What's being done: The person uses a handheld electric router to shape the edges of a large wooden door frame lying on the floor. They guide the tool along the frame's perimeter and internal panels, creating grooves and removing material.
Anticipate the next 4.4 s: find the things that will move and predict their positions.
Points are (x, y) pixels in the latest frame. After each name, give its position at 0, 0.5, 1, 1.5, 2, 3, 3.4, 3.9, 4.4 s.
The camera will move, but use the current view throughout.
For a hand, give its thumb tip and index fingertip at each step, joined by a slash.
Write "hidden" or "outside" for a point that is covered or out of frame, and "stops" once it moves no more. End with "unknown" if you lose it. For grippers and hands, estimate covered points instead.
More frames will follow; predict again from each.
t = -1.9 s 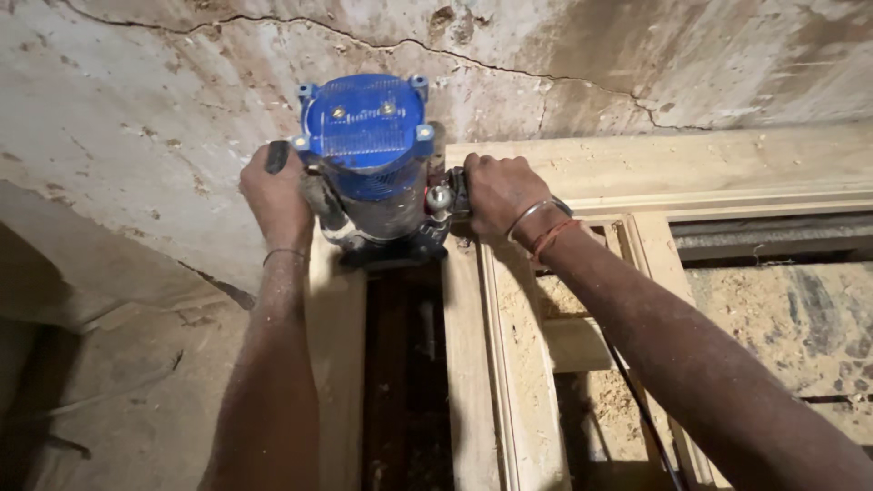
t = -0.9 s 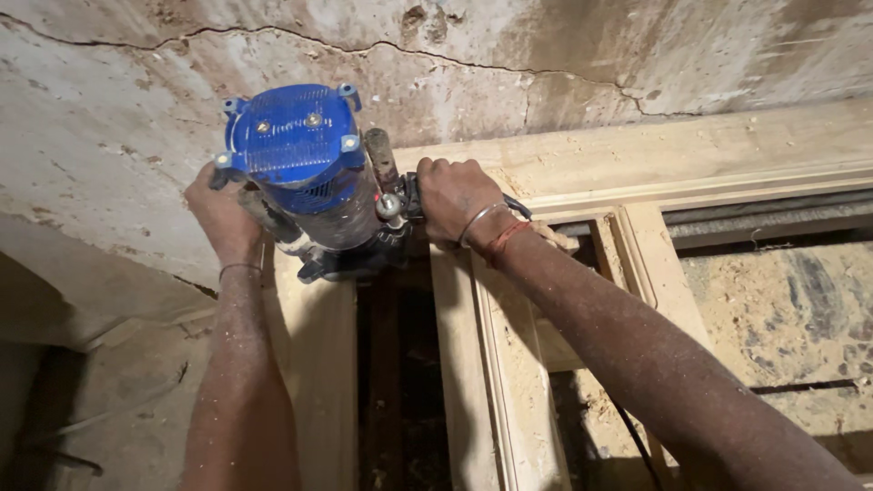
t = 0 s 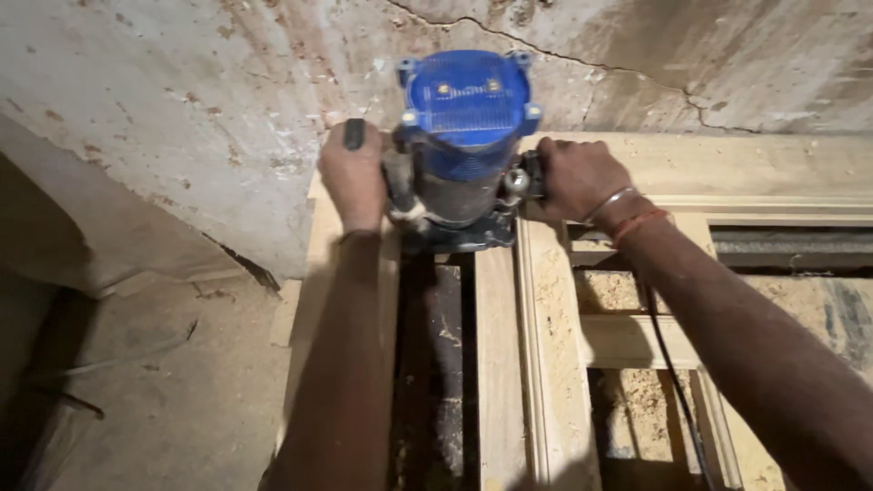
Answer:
blue electric router: (461, 158) (520, 157) (546, 158) (567, 147) (585, 137) (586, 128) (577, 132) (572, 135) (565, 140)
left hand: (372, 125)/(373, 133) (424, 118)/(413, 127) (438, 115)/(429, 120) (457, 112)/(447, 113) (470, 106)/(455, 108) (467, 96)/(450, 87) (460, 100)/(448, 102) (458, 105)/(447, 105) (452, 110)/(445, 113)
right hand: (512, 204)/(552, 161) (579, 194)/(600, 154) (603, 196)/(621, 155) (625, 190)/(637, 150) (634, 185)/(657, 155) (639, 178)/(649, 129) (635, 179)/(636, 132) (630, 179)/(642, 134) (626, 185)/(633, 136)

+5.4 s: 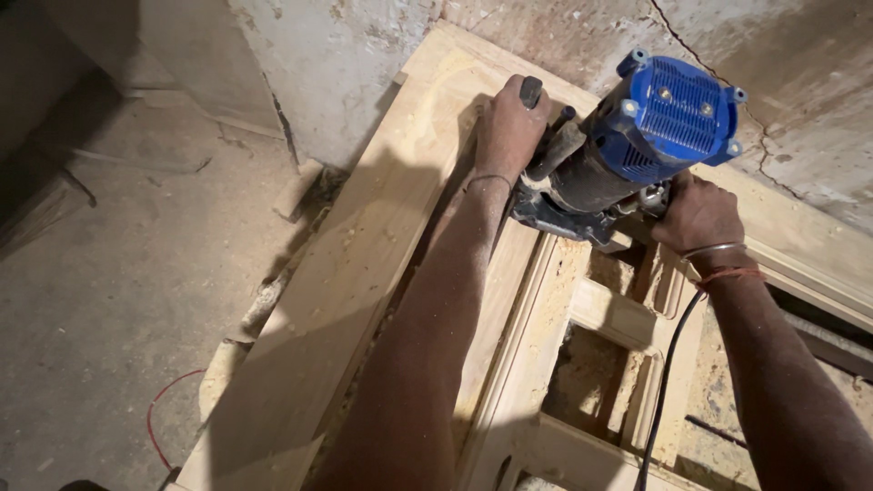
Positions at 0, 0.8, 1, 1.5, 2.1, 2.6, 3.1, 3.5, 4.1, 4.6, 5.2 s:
blue electric router: (618, 158) (621, 161) (619, 163) (615, 165) (612, 167) (609, 169) stops
left hand: (544, 91)/(529, 92) (543, 94)/(530, 97) (542, 96)/(528, 100) (539, 98)/(526, 101) (538, 100)/(525, 103) (535, 100)/(523, 102) stops
right hand: (658, 223)/(678, 180) (634, 223)/(672, 191) (621, 224)/(671, 187) (632, 219)/(667, 186) (637, 224)/(667, 190) (642, 228)/(667, 192) (639, 227)/(664, 193) (632, 227)/(660, 197) (615, 223)/(659, 191) (620, 222)/(655, 194) (638, 226)/(660, 191)

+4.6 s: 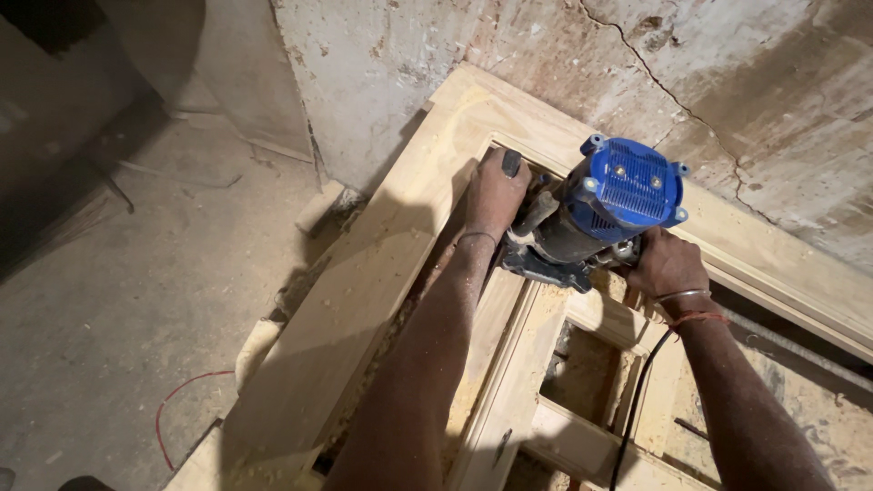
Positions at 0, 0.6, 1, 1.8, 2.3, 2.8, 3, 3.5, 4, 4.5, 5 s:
left hand: (522, 160)/(514, 160) (523, 160)/(514, 161) (523, 163)/(516, 166) (523, 164)/(513, 167) (523, 164)/(516, 161) (522, 163)/(515, 155) (521, 163)/(513, 150) (521, 164)/(511, 145) (519, 167)/(507, 140) stops
right hand: (611, 264)/(643, 238) (628, 268)/(647, 235) (625, 267)/(645, 238) stops

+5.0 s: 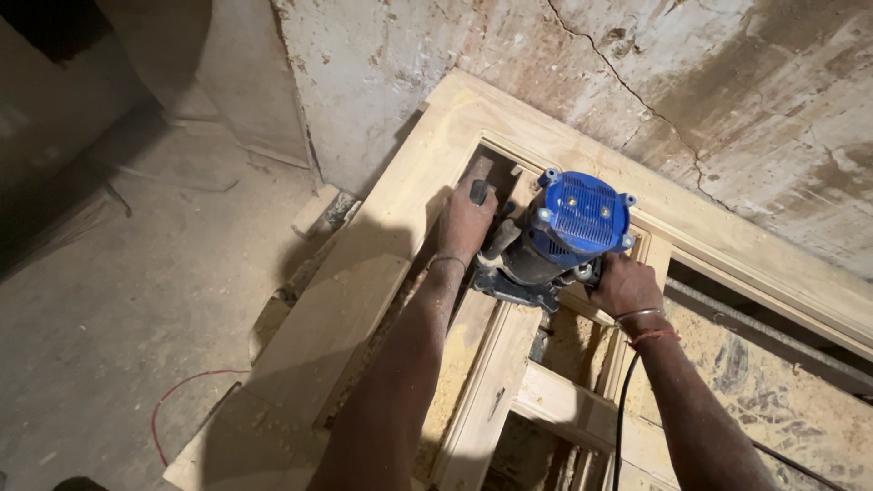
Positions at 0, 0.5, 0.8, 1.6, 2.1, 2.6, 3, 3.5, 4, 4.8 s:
blue electric router: (552, 244) (553, 246) (556, 247) (556, 249) (557, 247) (553, 248) (548, 249) (512, 253) (481, 244) (510, 253)
left hand: (490, 186)/(484, 160) (492, 189)/(485, 176) (492, 190)/(484, 185) (495, 194)/(486, 187) (496, 193)/(484, 185) (492, 194)/(483, 190) (487, 194)/(474, 186) (465, 198)/(453, 192) (442, 205)/(441, 206) (459, 203)/(451, 202)
right hand: (593, 283)/(607, 266) (594, 288)/(607, 268) (590, 285)/(608, 271) (581, 289)/(608, 273) (580, 287)/(606, 272) (584, 289)/(604, 272) (587, 286)/(596, 272) (559, 293)/(579, 267) (553, 291)/(566, 264) (552, 304)/(572, 275)

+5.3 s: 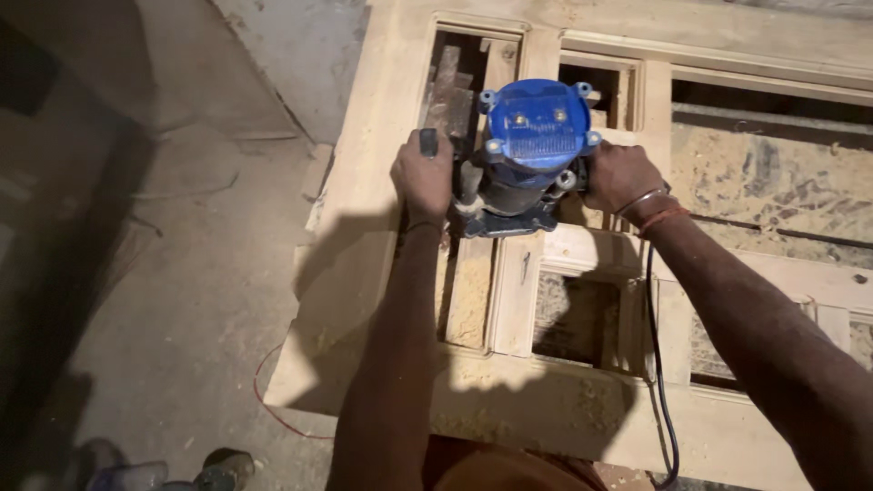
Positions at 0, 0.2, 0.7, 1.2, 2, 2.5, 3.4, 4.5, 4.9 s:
blue electric router: (527, 164) (528, 162) (527, 164) (528, 169) (528, 176) (527, 181) (518, 197) (528, 203) (543, 197)
left hand: (444, 133)/(432, 142) (444, 134)/(433, 141) (443, 139)/(434, 144) (443, 143)/(433, 151) (442, 149)/(435, 144) (440, 153)/(433, 149) (428, 170)/(416, 161) (436, 170)/(427, 160) (439, 170)/(432, 165)
right hand: (584, 189)/(597, 163) (585, 186)/(598, 161) (586, 192)/(605, 167) (589, 195)/(603, 169) (582, 201)/(604, 182) (581, 211)/(600, 179) (557, 237)/(602, 206) (572, 242)/(608, 217) (587, 229)/(613, 213)

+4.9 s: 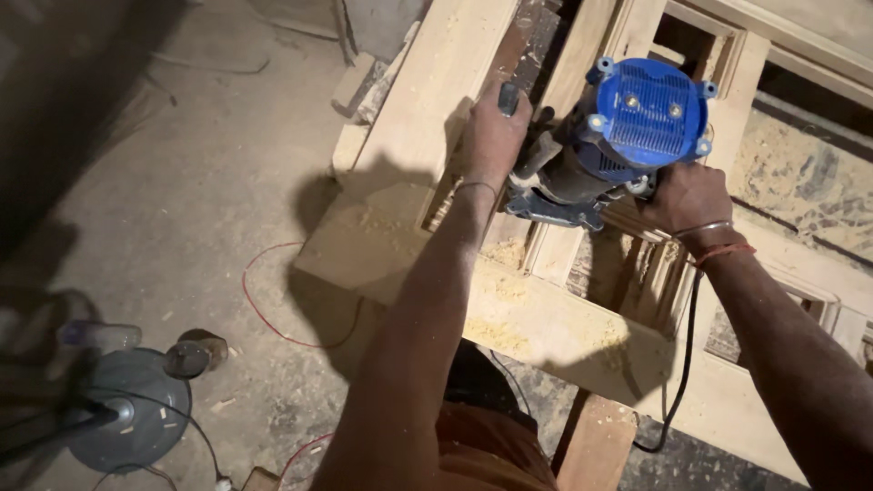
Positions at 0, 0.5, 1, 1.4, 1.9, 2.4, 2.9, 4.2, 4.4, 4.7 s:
blue electric router: (610, 150) (612, 154) (608, 158) (613, 162) (611, 168) (607, 176) (604, 181) (634, 104) (629, 110) (618, 128)
left hand: (522, 95)/(513, 90) (523, 97)/(513, 84) (521, 102)/(513, 103) (520, 107)/(513, 105) (518, 114)/(512, 115) (511, 120)/(504, 121) (508, 125)/(504, 127) (542, 53)/(534, 51) (540, 59)/(532, 55) (524, 77)/(519, 73)
right hand: (636, 194)/(664, 184) (642, 203)/(667, 178) (641, 207)/(667, 186) (632, 208)/(667, 201) (633, 219)/(667, 210) (635, 231)/(665, 205) (626, 228)/(658, 210) (655, 165)/(684, 128) (645, 170)/(689, 127) (650, 176)/(679, 144)

